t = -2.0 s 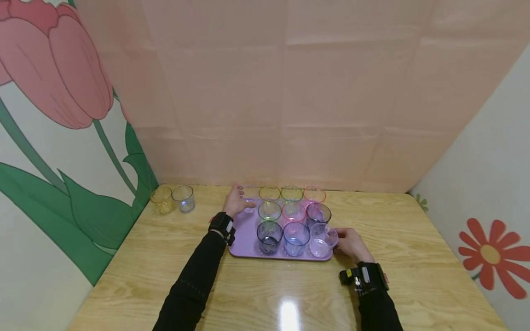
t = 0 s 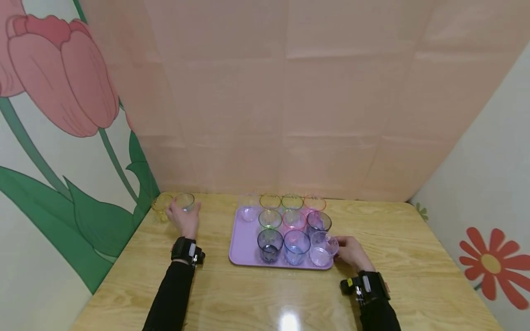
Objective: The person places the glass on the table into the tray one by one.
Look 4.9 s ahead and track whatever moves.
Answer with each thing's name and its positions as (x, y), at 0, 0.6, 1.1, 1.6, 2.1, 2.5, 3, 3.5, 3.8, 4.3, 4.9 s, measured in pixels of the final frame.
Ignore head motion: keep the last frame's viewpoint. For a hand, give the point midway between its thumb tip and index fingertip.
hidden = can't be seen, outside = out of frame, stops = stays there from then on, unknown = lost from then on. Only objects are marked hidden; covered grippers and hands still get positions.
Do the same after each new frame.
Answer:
blue-gray tinted glass: (185, 204) (187, 203) (188, 202) (189, 202) (193, 204) (192, 204) (195, 206) (204, 210) (209, 210) (215, 210) (227, 214)
left hand: (202, 199) (200, 201) (200, 202) (201, 199) (206, 201) (208, 198) (213, 200) (222, 204) (228, 205) (234, 206) (246, 211)

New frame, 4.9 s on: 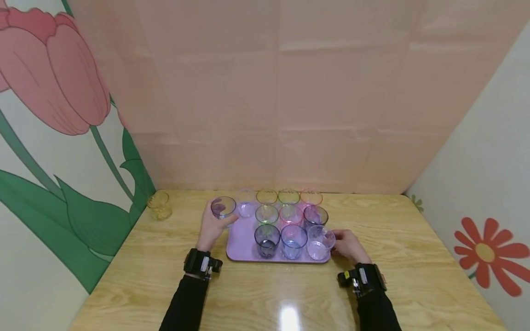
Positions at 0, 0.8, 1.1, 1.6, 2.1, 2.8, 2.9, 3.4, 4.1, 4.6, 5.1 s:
blue-gray tinted glass: (224, 211) (238, 215) (240, 217) stops
left hand: (243, 207) (256, 212) (257, 214) (259, 217) (258, 218) (255, 219) (253, 220) (238, 213) (210, 207) (188, 211) (174, 210)

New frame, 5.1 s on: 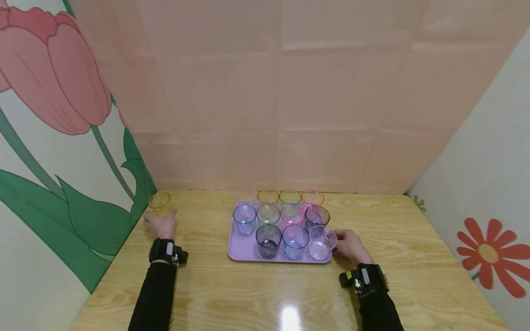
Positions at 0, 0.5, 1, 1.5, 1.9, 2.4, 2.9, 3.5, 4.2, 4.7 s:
amber yellow glass: (161, 203) (160, 203) (160, 202) (161, 203) (165, 203) (174, 207) (180, 210) (190, 212) (201, 216) (218, 225)
left hand: (176, 210) (173, 206) (174, 203) (177, 203) (183, 201) (193, 202) (199, 206) (209, 207) (221, 211) (238, 223)

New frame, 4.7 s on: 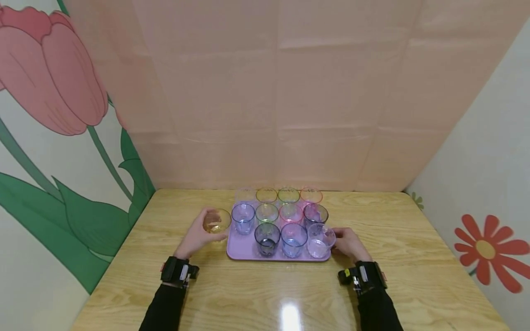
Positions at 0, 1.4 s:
amber yellow glass: (217, 224) (239, 240)
left hand: (236, 222) (255, 240)

